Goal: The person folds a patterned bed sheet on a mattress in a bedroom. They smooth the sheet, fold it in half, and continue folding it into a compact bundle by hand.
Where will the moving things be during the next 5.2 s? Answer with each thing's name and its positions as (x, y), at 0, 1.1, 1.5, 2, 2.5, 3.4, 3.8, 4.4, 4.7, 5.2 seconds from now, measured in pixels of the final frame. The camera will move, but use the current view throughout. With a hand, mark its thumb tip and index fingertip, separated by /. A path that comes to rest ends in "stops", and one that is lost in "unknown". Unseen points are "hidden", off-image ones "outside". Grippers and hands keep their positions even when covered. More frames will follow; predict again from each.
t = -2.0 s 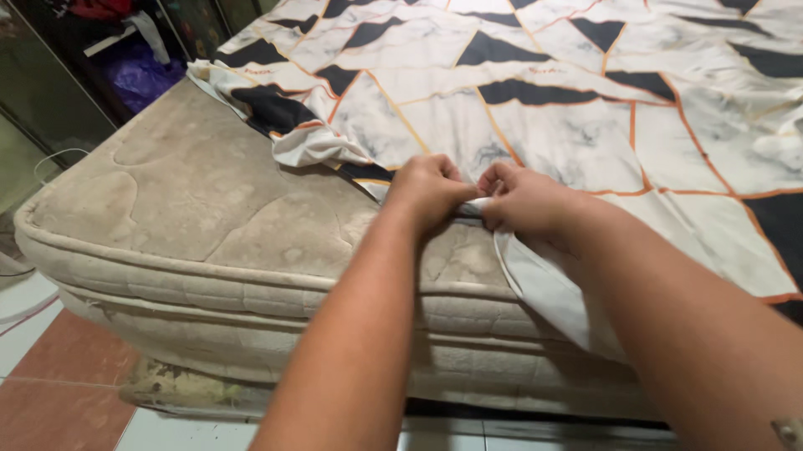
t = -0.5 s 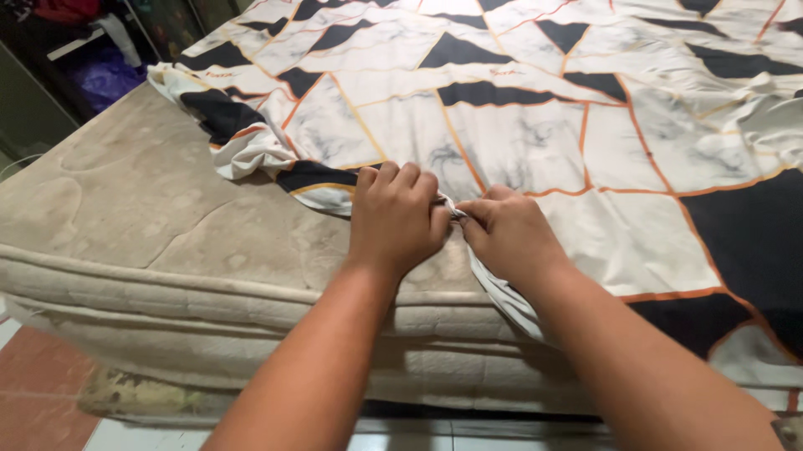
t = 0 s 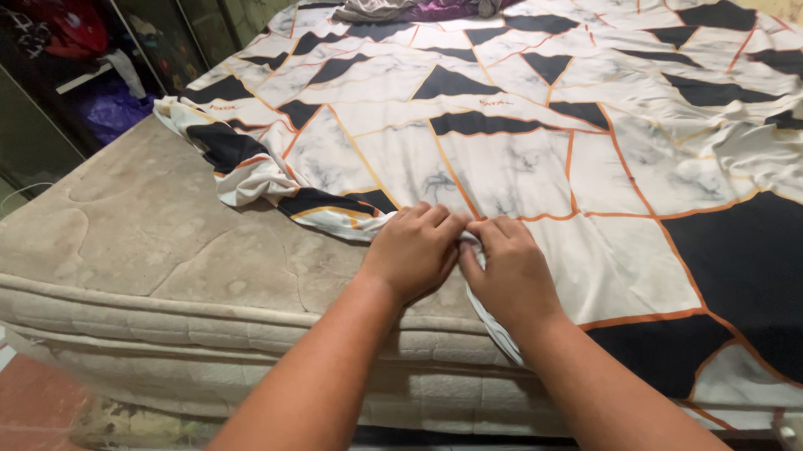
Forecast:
left hand: (460, 245)/(465, 218) (476, 239)/(475, 198) (481, 230)/(482, 215) (492, 229)/(477, 223) (497, 220)/(478, 233) (499, 228)/(492, 212) (504, 219)/(493, 208) (514, 218)/(518, 192) (493, 201)/(498, 194) (499, 206)/(501, 196)
right hand: (464, 249)/(469, 229) (487, 229)/(497, 222) (493, 225)/(508, 220) (511, 230)/(518, 222) (512, 228)/(520, 234) (507, 246)/(527, 227) (523, 218)/(545, 217) (524, 210)/(546, 210) (521, 227)/(544, 208) (565, 220)/(592, 238)

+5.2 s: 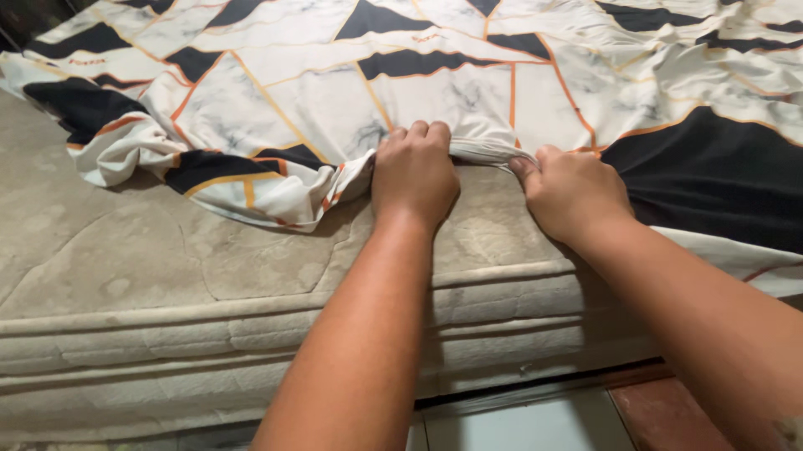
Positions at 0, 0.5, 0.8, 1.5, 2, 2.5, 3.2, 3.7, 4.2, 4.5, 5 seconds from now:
white and black patterned bed sheet: (454, 65) (453, 65) (455, 68) (458, 69) (463, 66) (459, 63) (456, 65) (463, 70) (467, 64) (470, 68) (479, 67)
left hand: (440, 152)/(441, 141) (504, 183)/(512, 133) (498, 164)/(487, 146) (499, 157)/(472, 150) (530, 174)/(532, 149) (495, 139)/(487, 135) (500, 143)/(488, 141) (554, 180)/(563, 137) (533, 167)/(532, 140) (534, 164)/(528, 146) (566, 176)/(562, 165)
right hand: (512, 161)/(540, 178) (501, 170)/(525, 181) (509, 162)/(519, 180) (528, 172)/(554, 174) (535, 173)/(549, 173) (545, 180)/(564, 158) (538, 163)/(565, 171) (557, 146)/(565, 147) (551, 160)/(579, 137) (597, 164)/(607, 141) (606, 160)/(621, 154)

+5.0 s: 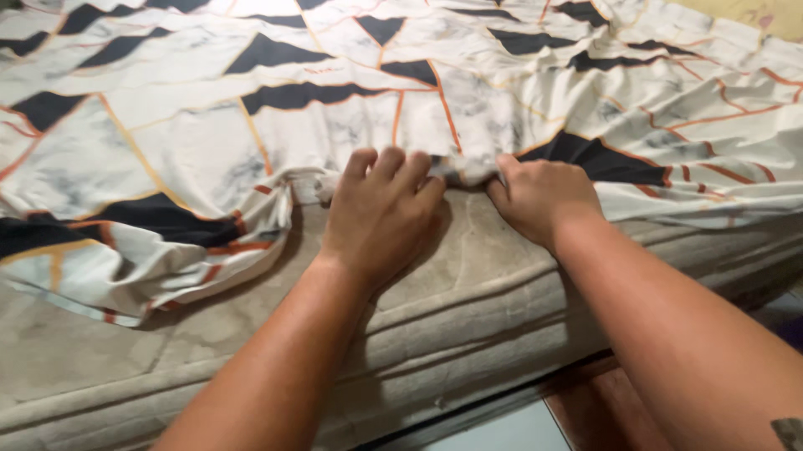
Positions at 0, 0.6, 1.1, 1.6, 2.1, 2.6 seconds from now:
white and black patterned bed sheet: (346, 95) (349, 96) (345, 97) (352, 98) (361, 108) (355, 124)
left hand: (440, 201)/(433, 191) (489, 192)/(491, 165) (486, 185)/(485, 171) (481, 185)/(485, 175) (497, 163)/(493, 143) (506, 174)/(500, 144)
right hand: (491, 177)/(507, 170) (496, 181)/(508, 167) (499, 193)/(543, 151) (521, 173)/(518, 156) (517, 178)/(536, 150) (546, 169)/(559, 173)

